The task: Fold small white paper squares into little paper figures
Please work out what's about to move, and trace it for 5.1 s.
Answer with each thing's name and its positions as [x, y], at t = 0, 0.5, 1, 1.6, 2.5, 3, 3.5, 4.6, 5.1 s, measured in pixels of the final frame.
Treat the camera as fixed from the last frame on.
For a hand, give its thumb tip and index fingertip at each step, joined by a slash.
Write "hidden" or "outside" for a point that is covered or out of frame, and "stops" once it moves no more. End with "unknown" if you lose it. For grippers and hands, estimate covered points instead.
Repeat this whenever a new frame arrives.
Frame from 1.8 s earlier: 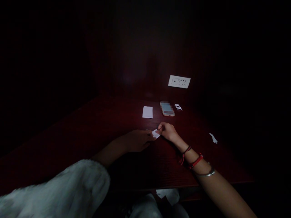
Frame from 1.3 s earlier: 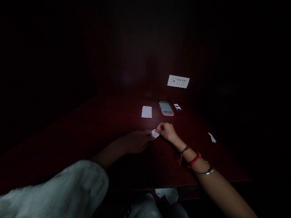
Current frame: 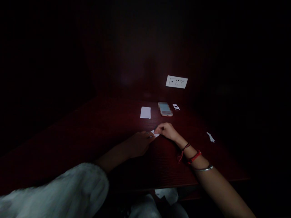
left hand: [150, 144]/[158, 139] [148, 146]/[157, 139] [148, 147]/[159, 142] [148, 146]/[158, 144] [145, 144]/[155, 143] [144, 143]/[155, 144] [144, 142]/[155, 144] [150, 140]/[151, 136] [150, 139]/[149, 136]
right hand: [156, 132]/[155, 133] [157, 136]/[155, 133] [156, 139]/[155, 130] [162, 136]/[159, 129] [157, 136]/[156, 133] [157, 139]/[155, 133] [162, 135]/[157, 130] [157, 137]/[155, 132] [157, 136]/[155, 131]

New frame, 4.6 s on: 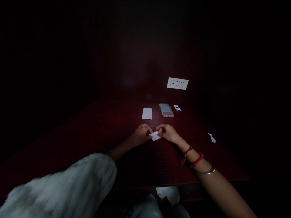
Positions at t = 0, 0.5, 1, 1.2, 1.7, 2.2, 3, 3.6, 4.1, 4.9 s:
left hand: [151, 137]/[152, 134] [151, 137]/[151, 134] [152, 132]/[153, 128] [152, 130]/[153, 127] [150, 131]/[154, 131] [152, 133]/[155, 130] [147, 142]/[153, 140] [149, 139]/[153, 135] [148, 133]/[152, 130] [149, 135]/[150, 129]
right hand: [158, 135]/[156, 130] [158, 134]/[156, 129] [159, 131]/[158, 130] [159, 131]/[156, 129] [158, 131]/[156, 129] [159, 130]/[157, 128] [160, 137]/[158, 134] [155, 146]/[154, 141] [158, 143]/[156, 139] [158, 134]/[156, 133]

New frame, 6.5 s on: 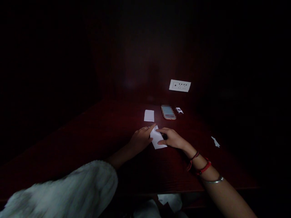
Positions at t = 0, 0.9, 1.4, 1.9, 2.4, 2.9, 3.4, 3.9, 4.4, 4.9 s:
left hand: [152, 139]/[155, 125] [152, 139]/[157, 124] [152, 139]/[157, 124] [153, 138]/[159, 124] [153, 138]/[159, 124] [152, 136]/[159, 125] [151, 138]/[158, 124] [152, 137]/[159, 123] [153, 140]/[160, 128] [156, 137]/[159, 130]
right hand: [159, 144]/[156, 131] [158, 145]/[156, 129] [157, 146]/[157, 131] [158, 140]/[157, 132] [163, 134]/[161, 128] [162, 133]/[162, 126] [161, 132]/[162, 125] [160, 134]/[162, 127] [163, 138]/[160, 135] [162, 141]/[159, 135]

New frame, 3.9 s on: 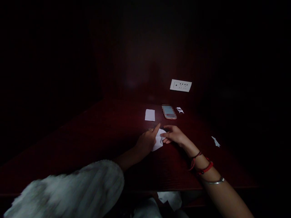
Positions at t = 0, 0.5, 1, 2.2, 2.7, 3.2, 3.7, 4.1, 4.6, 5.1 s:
left hand: [153, 138]/[160, 125] [154, 140]/[160, 129] [157, 137]/[160, 131] [154, 139]/[158, 137] [154, 138]/[158, 136] [154, 139]/[159, 137] [159, 141]/[160, 140] [158, 135]/[158, 135] [159, 133]/[159, 132] [158, 133]/[159, 133]
right hand: [161, 135]/[163, 127] [163, 138]/[161, 136] [163, 141]/[159, 135] [163, 143]/[158, 140] [164, 142]/[161, 140] [161, 142]/[159, 140] [162, 142]/[163, 137] [160, 136]/[161, 134] [161, 134]/[160, 132] [160, 133]/[158, 131]

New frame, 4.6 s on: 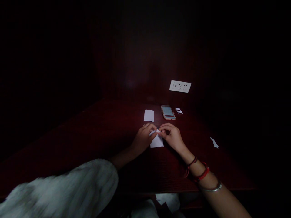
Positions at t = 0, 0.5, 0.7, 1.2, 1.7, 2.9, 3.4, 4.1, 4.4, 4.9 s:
white paper being folded: [156, 139] [156, 140] [156, 140] [157, 142] [155, 139] [154, 138] [155, 139] [157, 140] [156, 138] [157, 132]
left hand: [158, 132]/[158, 132] [157, 132]/[158, 132] [158, 132]/[156, 132] [160, 135]/[157, 132] [156, 133]/[155, 132] [156, 132]/[157, 129] [156, 131]/[156, 132] [155, 133]/[156, 134] [153, 131]/[156, 126] [150, 130]/[153, 125]

